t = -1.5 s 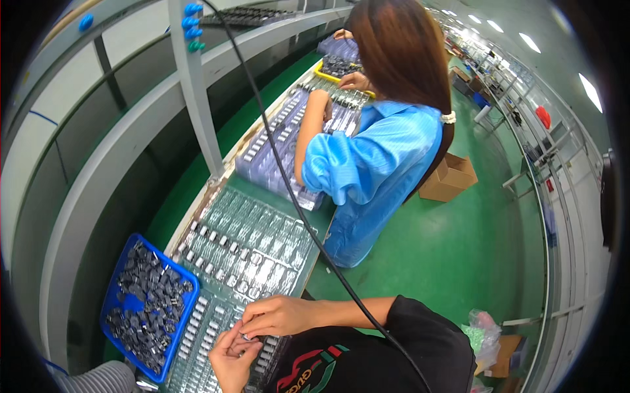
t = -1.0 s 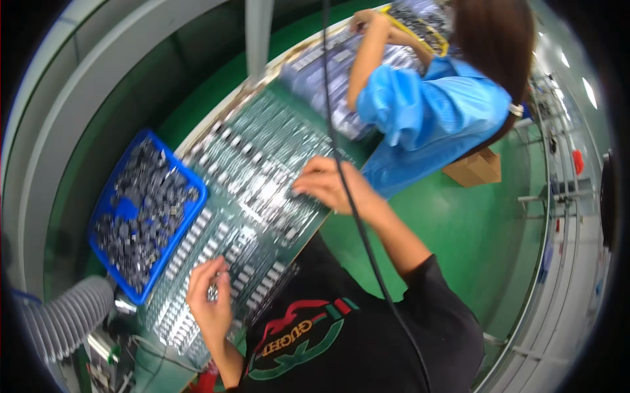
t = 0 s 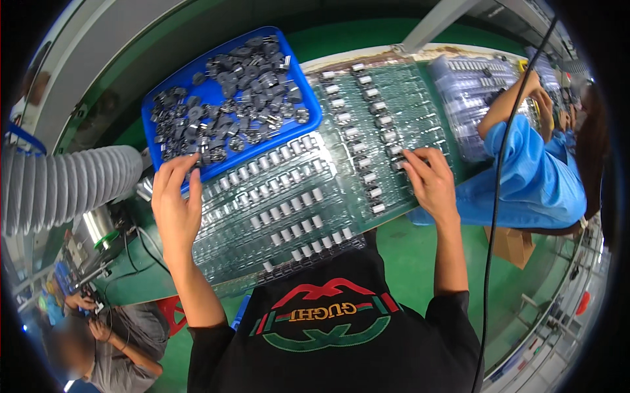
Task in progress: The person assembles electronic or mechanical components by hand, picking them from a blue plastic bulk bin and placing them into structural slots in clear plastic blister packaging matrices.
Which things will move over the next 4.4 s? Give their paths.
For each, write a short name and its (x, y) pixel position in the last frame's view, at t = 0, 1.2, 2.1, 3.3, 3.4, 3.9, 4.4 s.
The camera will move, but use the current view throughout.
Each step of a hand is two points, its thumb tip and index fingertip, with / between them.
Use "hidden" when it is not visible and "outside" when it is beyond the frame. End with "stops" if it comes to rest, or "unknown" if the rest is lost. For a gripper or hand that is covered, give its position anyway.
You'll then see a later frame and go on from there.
gray round circuit base: hidden hidden (233, 185) (258, 206) (258, 206) (262, 210) (254, 221)
small silver capacitor: hidden hidden hidden hidden hidden (315, 205) (297, 212)
left hand: (192, 172)/(192, 157) (221, 84)/(220, 68) (239, 199)/(230, 170) (246, 210)/(253, 187) (246, 211)/(253, 189) (253, 222)/(254, 195) (242, 234)/(240, 211)
right hand: (408, 166)/(407, 151) (321, 211)/(313, 197) (321, 206)/(305, 198) (320, 207)/(312, 200) (320, 205)/(311, 199) (319, 196)/(309, 196) (302, 224)/(292, 200)

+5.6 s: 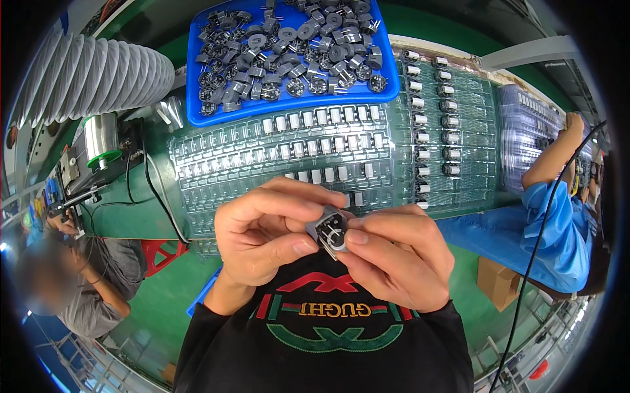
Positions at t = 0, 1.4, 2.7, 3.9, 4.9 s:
gray round circuit base: (330, 229) (330, 212) (441, 185) (452, 186) (452, 186)
small silver capacitor: (346, 232) (346, 217) (445, 186) (455, 186) (455, 186)
left hand: (308, 251)/(311, 210) (320, 224)/(327, 187) (285, 148)/(297, 135) (333, 179)/(344, 161) (333, 184)/(339, 175)
right hand: (341, 241)/(348, 225) (350, 233)/(362, 210) (447, 189)/(449, 179) (376, 100)/(378, 86) (335, 86)/(340, 76)

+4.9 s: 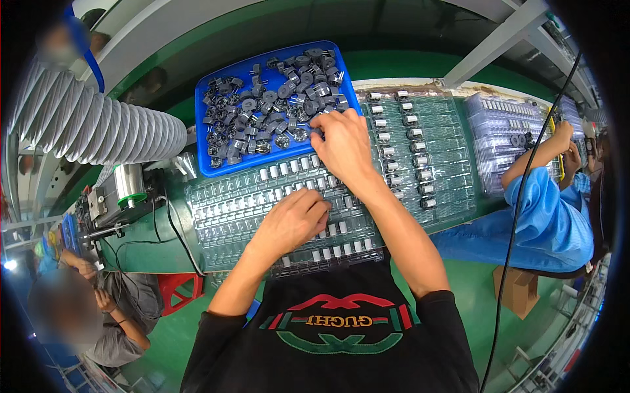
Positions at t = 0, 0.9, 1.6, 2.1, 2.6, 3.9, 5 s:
gray round circuit base: (318, 131) (337, 189) (340, 192) (354, 206) (347, 228) (352, 244) (350, 236)
small silver capacitor: hidden (312, 197) (381, 215) (368, 219) (369, 240) (363, 248) (360, 243)
left hand: (322, 217)/(325, 209) (306, 209)/(303, 194) (332, 204)/(334, 184) (336, 218)/(340, 192) (322, 243)/(335, 213) (332, 272)/(334, 240) (328, 245)/(338, 221)
right hand: (315, 136)/(318, 126) (337, 220)/(339, 201) (369, 232)/(378, 207) (351, 233)/(364, 208) (347, 254)/(367, 230) (357, 261)/(365, 243) (354, 257)/(361, 232)

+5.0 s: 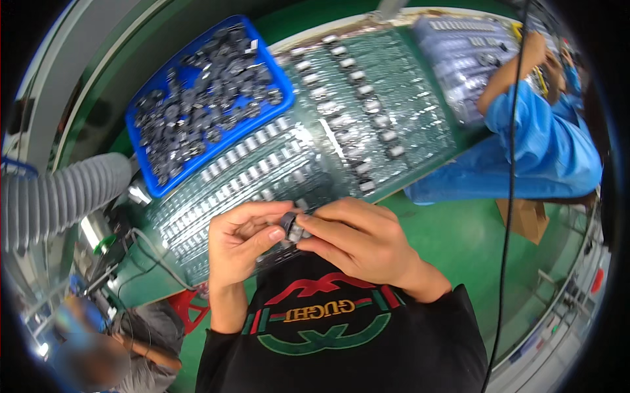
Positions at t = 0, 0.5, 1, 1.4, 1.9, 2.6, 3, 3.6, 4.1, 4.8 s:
gray round circuit base: (289, 226) (406, 173) (400, 168) stops
small silver capacitor: (300, 232) (410, 175) (404, 168) stops
gray round circuit base: hidden hidden hidden hidden hidden hidden hidden (297, 355) (306, 380) (285, 388)
small silver capacitor: hidden hidden hidden hidden hidden hidden (259, 215) (281, 226) (286, 223) (285, 218)
left hand: (280, 236)/(283, 206) (341, 223)/(350, 205) (356, 226)/(364, 203) (341, 219)/(349, 200) (274, 171)/(272, 157) (247, 136)/(245, 127) (238, 121)/(240, 100) (311, 368)/(288, 365) (302, 389)/(295, 387) (303, 389)/outside
right hand: (312, 243)/(307, 215) (409, 183)/(409, 172) (406, 170)/(406, 163) (408, 169)/(406, 159) (333, 166)/(329, 154) (279, 168)/(279, 156) (263, 224)/(255, 205) (282, 235)/(275, 219) (285, 231)/(274, 216) (287, 226)/(275, 210)

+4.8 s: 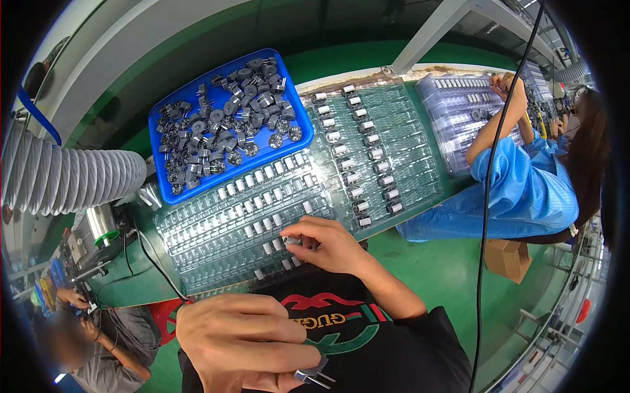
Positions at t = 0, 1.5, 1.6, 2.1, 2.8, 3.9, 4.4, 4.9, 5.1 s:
gray round circuit base: (311, 367) (285, 225) (282, 224) (287, 227) (296, 249) (306, 252) (306, 246) (337, 200) (386, 92)
small silver capacitor: (292, 241) (326, 243) (330, 240) (318, 232) (309, 259) (320, 259) (316, 252) (342, 205) (389, 91)
left hand: (320, 374)/(314, 382) (282, 251)/(278, 199) (276, 249)/(274, 199) (266, 241)/(281, 198) (282, 268)/(294, 221) (303, 273)/(303, 228) (300, 250)/(311, 222) (318, 221)/(329, 206) (337, 226)/(345, 206)
right hand: (292, 247)/(284, 232) (307, 262)/(325, 225) (307, 261)/(330, 223) (307, 254)/(317, 218) (309, 262)/(310, 242) (325, 257)/(323, 241) (320, 261)/(319, 234) (355, 204)/(352, 193) (394, 90)/(392, 86)

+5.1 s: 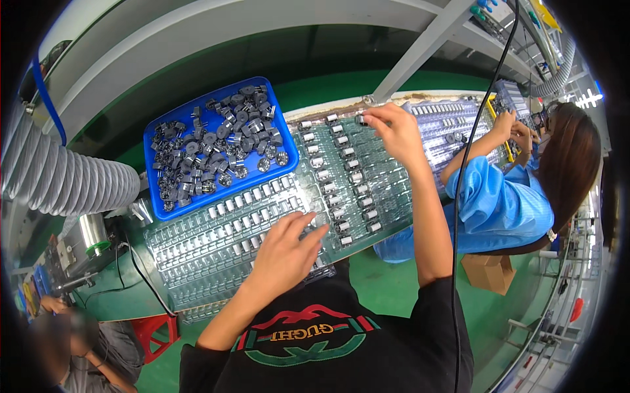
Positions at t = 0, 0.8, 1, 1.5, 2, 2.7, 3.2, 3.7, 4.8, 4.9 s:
gray round circuit base: (361, 120) (348, 112) (346, 113) (356, 109) (344, 117) (333, 119) (331, 121) (345, 118) stops
small silver capacitor: (364, 119) (350, 111) (348, 112) (359, 110) hidden hidden hidden (346, 117) stops
left hand: (318, 246)/(325, 226) (320, 220)/(314, 193) (321, 218)/(318, 190) (323, 216)/(318, 187) (321, 218)/(316, 188) (321, 216)/(315, 186) (321, 215)/(315, 187) (304, 225)/(301, 197) (234, 172)/(233, 158) (233, 173)/(231, 158)
right hand: (368, 118)/(367, 114) (349, 111)/(348, 109) (348, 112)/(347, 109) (359, 106)/(359, 105) (358, 115)/(352, 111) (359, 117)/(352, 116) (351, 118)/(345, 114) (358, 111)/(356, 105) (299, 233)/(288, 229) (300, 233)/(289, 230)

